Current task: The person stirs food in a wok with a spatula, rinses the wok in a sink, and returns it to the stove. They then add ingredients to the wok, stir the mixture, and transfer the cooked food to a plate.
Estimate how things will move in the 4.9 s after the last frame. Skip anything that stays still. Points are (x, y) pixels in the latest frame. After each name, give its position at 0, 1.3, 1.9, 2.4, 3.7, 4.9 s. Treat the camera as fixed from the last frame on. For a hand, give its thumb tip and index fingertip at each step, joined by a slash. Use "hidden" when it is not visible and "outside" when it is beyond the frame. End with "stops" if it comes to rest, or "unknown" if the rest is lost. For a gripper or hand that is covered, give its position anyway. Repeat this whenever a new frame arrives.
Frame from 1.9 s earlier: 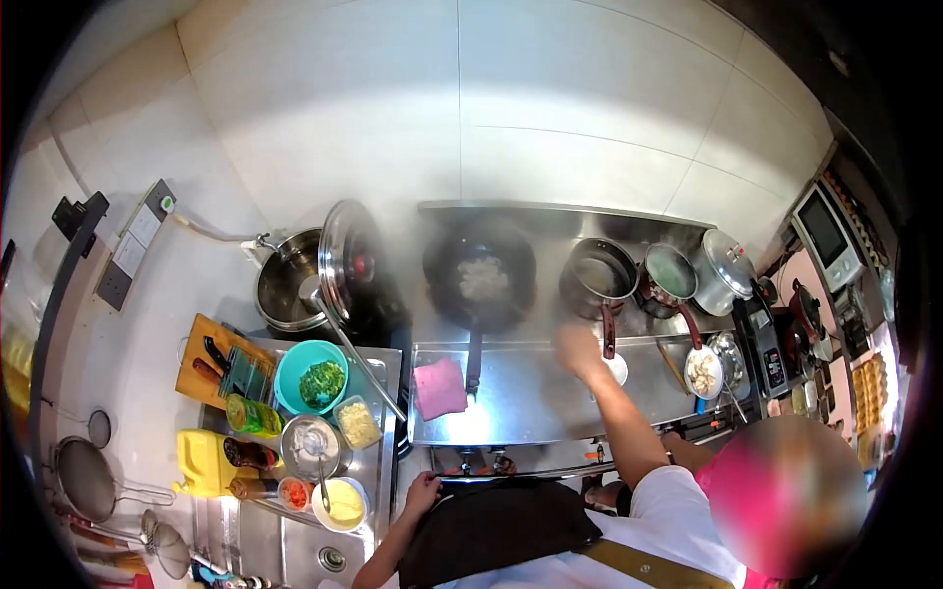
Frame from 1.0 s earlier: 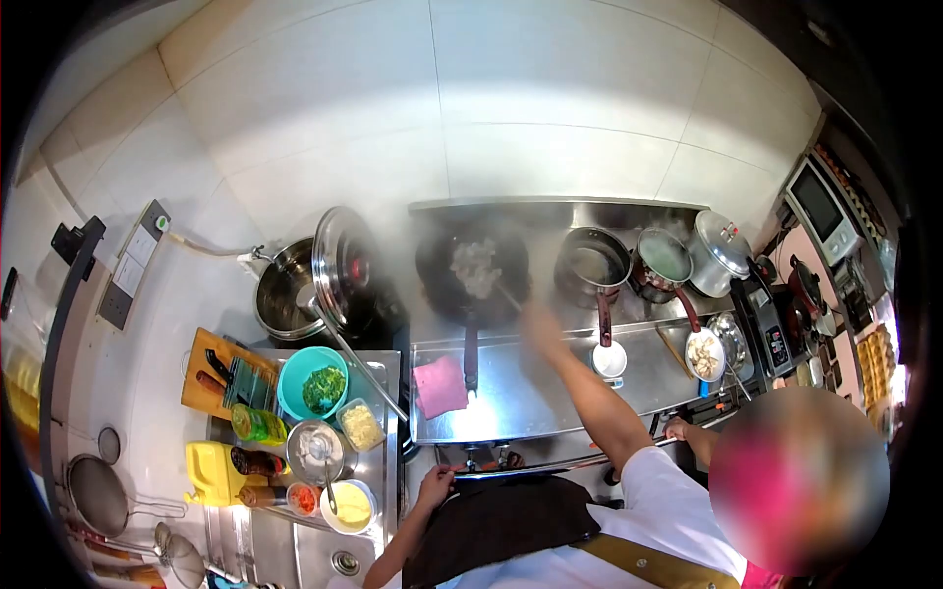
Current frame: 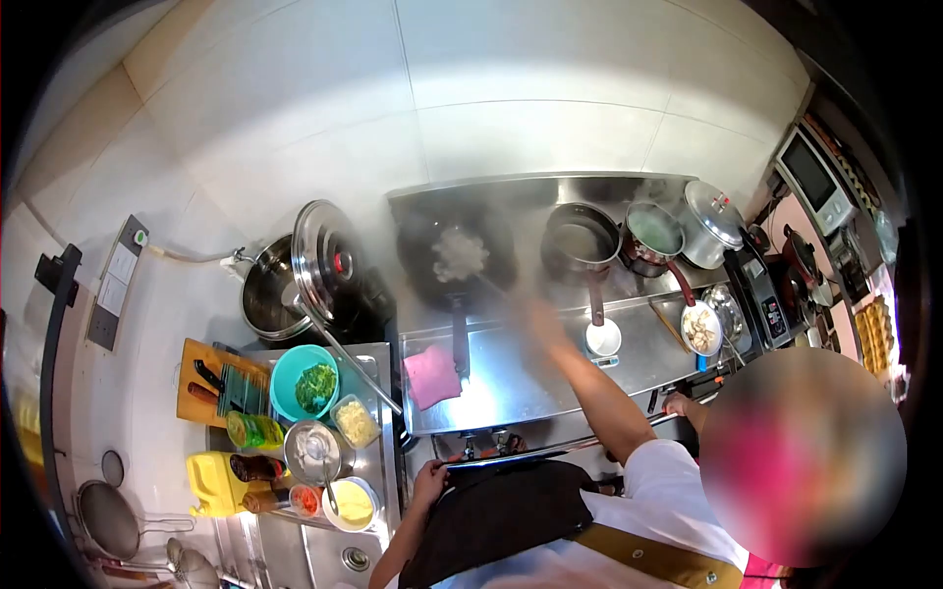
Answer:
white plate: hidden hidden hidden hidden (837, 526) (546, 437)
left hand: (445, 467)/(443, 463) (488, 492)/(484, 484) (534, 568)/(536, 560) outside outside outside
right hand: (525, 314)/(522, 307) (577, 434)/(577, 427) outside outside unknown

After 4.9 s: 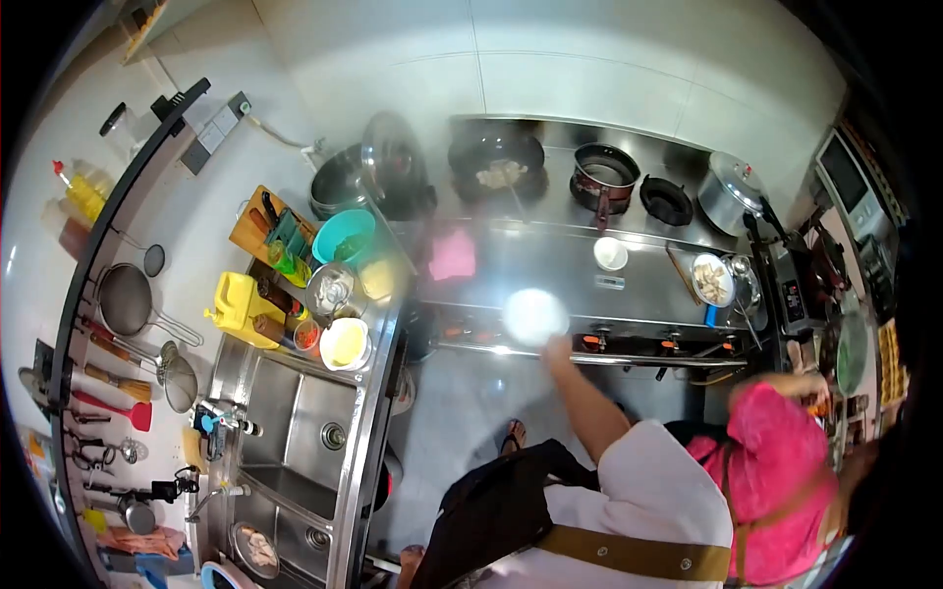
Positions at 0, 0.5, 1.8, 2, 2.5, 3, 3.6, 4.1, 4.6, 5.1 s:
long metal spatula: (516, 197) (516, 197) (516, 197) (516, 197) (516, 197) (516, 197) (515, 182) (519, 172) (512, 167) (532, 154)
white plate: (535, 317) (537, 312) (567, 295) (597, 286) (554, 276) (534, 259) stops
pink cloth: (452, 255) (452, 255) (496, 264) (565, 280) (443, 264) stops
left hand: (425, 542)/(427, 544) (456, 278)/(447, 265) (499, 265)/(499, 252) (568, 286)/(573, 275) (453, 266)/(448, 249) (459, 280)/(455, 272) (418, 350)/(418, 350) (415, 397)/(421, 396) (422, 366)/(426, 367) (421, 389)/(426, 393)
right hand: (551, 333)/(547, 336) (559, 346)/(557, 344) (583, 335)/(586, 335) (616, 324)/(618, 324) (571, 293)/(576, 292) (510, 199)/(515, 203) (533, 192)/(529, 186) (534, 180)/(532, 174) (523, 170)/(522, 170) (545, 140)/(548, 142)

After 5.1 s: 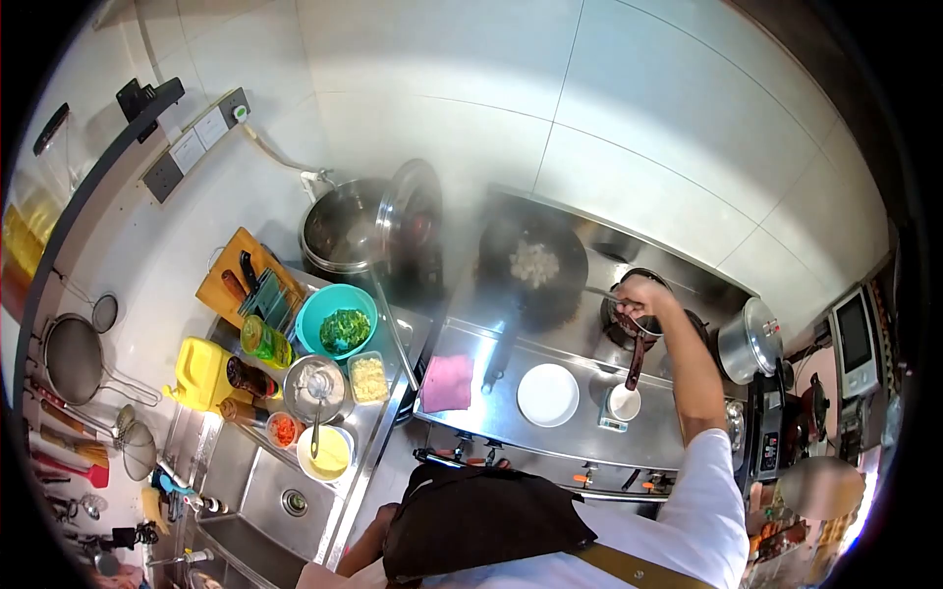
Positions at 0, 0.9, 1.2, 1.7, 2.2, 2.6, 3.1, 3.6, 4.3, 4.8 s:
long metal spatula: (586, 289) (573, 274) (588, 278) (558, 278) (576, 301) (571, 304) (574, 304) (558, 307) (554, 326) (556, 328)
left hand: (404, 507)/(407, 508) (407, 499)/(410, 498) (408, 500)/(409, 499) (408, 497)/(409, 497) (406, 489)/(407, 489) (409, 488)/(408, 488) (407, 490)/(408, 491) (407, 493)/(410, 494) (408, 484)/(414, 485) (406, 485)/(410, 487)
right hand: (616, 295)/(619, 300) (607, 284)/(610, 292) (611, 281)/(622, 288) (591, 303)/(589, 290) (602, 339)/(601, 332) (596, 339)/(597, 333) (608, 336)/(605, 333) (578, 350)/(579, 343) (565, 381)/(569, 371) (572, 374)/(577, 363)

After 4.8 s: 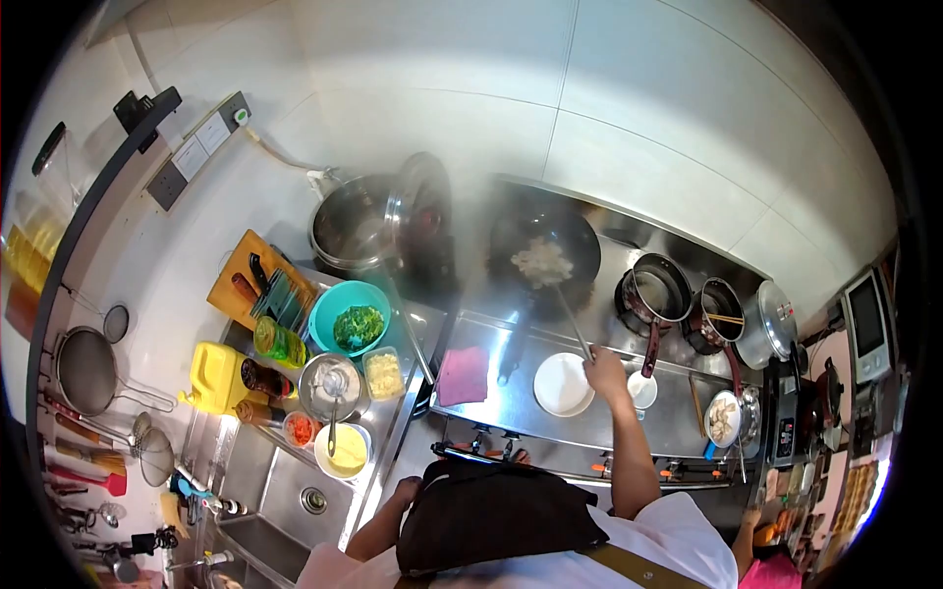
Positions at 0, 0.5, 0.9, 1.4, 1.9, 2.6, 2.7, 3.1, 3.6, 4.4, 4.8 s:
long metal spatula: (570, 317) (566, 294) (573, 300) (572, 297) (590, 285) (595, 277) (591, 287) (577, 264) (579, 272) (569, 262) (612, 294)
right hand: (588, 363)/(592, 352) (573, 327)/(576, 322) (588, 328)/(590, 324) (588, 330)/(588, 324) (612, 295)/(611, 297) (626, 292)/(624, 295) (624, 293)/(627, 298) (605, 280)/(609, 286) (605, 279)/(608, 285) (587, 289)/(585, 285) (649, 320)/(639, 310)

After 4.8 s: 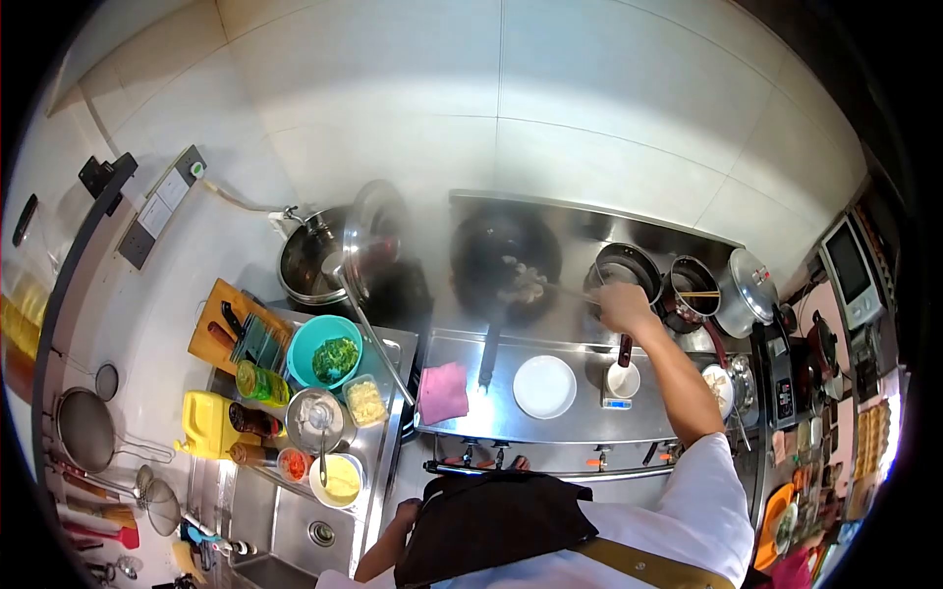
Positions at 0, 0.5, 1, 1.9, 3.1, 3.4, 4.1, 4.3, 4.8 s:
long metal spatula: (569, 292) (542, 277) (563, 292) (542, 320) (553, 338) (544, 330) (535, 294) (553, 295) (533, 288)
right hand: (610, 312)/(599, 303) (563, 311)/(564, 306) (606, 314)/(606, 309) (551, 380)/(554, 361) (564, 398)/(563, 382) (556, 380)/(558, 373) (545, 319)/(544, 314) (583, 330)/(582, 328) (546, 315)/(551, 312)

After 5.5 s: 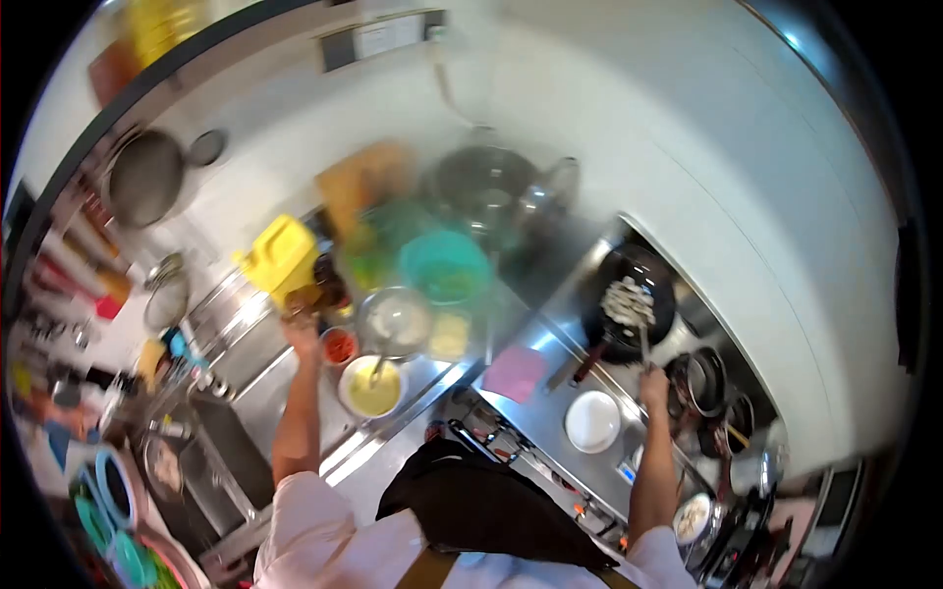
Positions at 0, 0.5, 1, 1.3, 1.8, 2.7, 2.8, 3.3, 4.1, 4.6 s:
long metal spatula: (644, 339) (651, 350) (661, 350) (676, 364) (695, 384) (657, 355) (657, 345) (679, 336) (671, 336) (668, 317)
brown seasoning bottle: (305, 300) (292, 310) (365, 289) (582, 301) (598, 277) (625, 303) (614, 301) (380, 286) (285, 311) (309, 309)
left hand: (313, 311)/(292, 310) (302, 305)/(279, 302) (389, 298)/(349, 282) (586, 326)/(584, 293) (622, 304)/(619, 290) (636, 325)/(623, 287) (623, 327)/(608, 288) (405, 297)/(359, 274) (299, 308)/(272, 304) (305, 320)/(280, 309)
right hand: (642, 373)/(645, 368) (652, 389)/(653, 385) (661, 398)/(661, 394) (663, 406)/(666, 398) (677, 429)/(686, 415) (661, 390)/(658, 384) (653, 376)/(652, 371) (687, 343)/(687, 351) (688, 350)/(689, 354) (674, 333)/(676, 337)

